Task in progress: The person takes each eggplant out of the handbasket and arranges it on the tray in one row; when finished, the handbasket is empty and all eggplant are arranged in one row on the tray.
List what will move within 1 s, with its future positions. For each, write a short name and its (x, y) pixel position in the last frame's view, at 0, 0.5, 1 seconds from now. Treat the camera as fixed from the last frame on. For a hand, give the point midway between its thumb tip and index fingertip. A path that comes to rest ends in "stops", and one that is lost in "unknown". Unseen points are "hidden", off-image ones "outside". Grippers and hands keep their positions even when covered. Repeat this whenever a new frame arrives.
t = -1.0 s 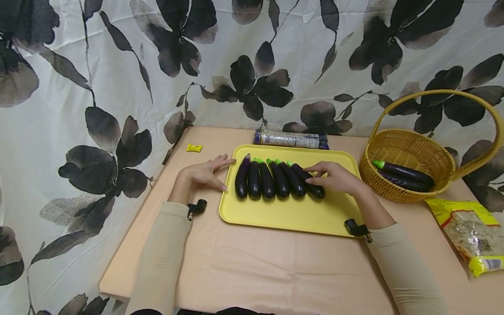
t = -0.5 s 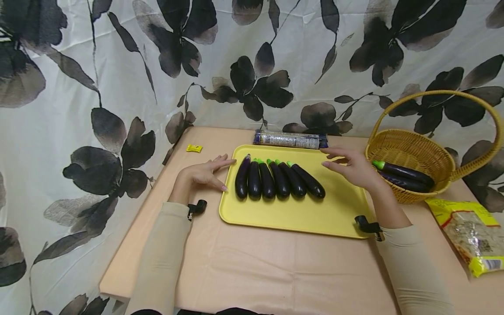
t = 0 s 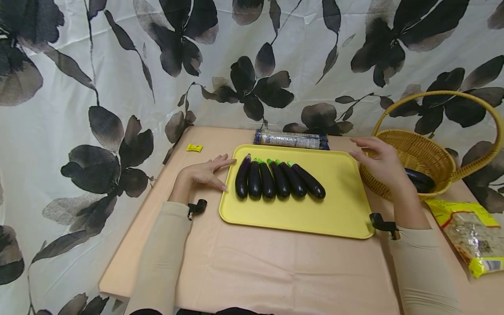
right hand: (351, 145) (374, 144) (380, 149)

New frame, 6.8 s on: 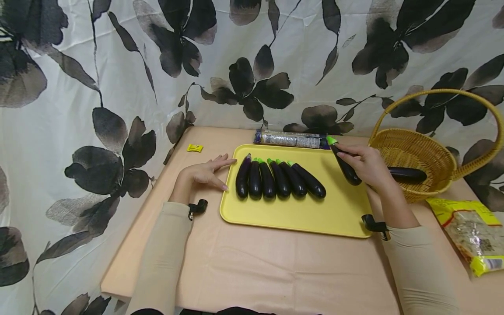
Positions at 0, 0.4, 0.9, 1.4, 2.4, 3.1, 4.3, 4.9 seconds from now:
dark purple eggplant with green stem: (345, 163) (338, 167) (330, 175) (326, 180) stops
right hand: (338, 149) (330, 154) (322, 163) (317, 168) (315, 168) (314, 169) (344, 148) (383, 144)

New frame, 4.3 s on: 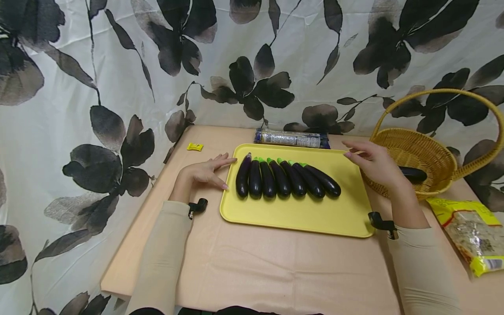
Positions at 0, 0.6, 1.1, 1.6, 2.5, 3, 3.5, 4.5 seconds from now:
dark purple eggplant with green stem: (408, 174) (408, 174) (408, 174) (401, 172) (403, 168) (399, 168) (399, 168) (397, 157)
right hand: (344, 148) (384, 144) (389, 155) (391, 164) (395, 164) (396, 160) (393, 162) (396, 147)

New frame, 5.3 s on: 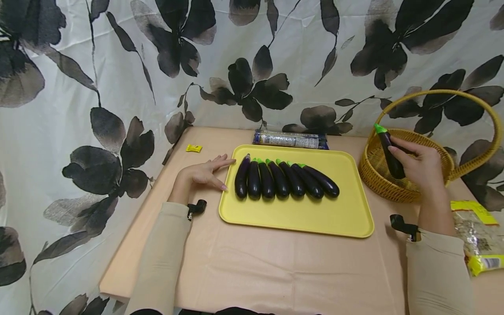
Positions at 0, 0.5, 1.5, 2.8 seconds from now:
dark purple eggplant with green stem: (391, 153) (368, 153) (342, 169) (337, 180)
right hand: (393, 142) (367, 142) (334, 159) (329, 170)

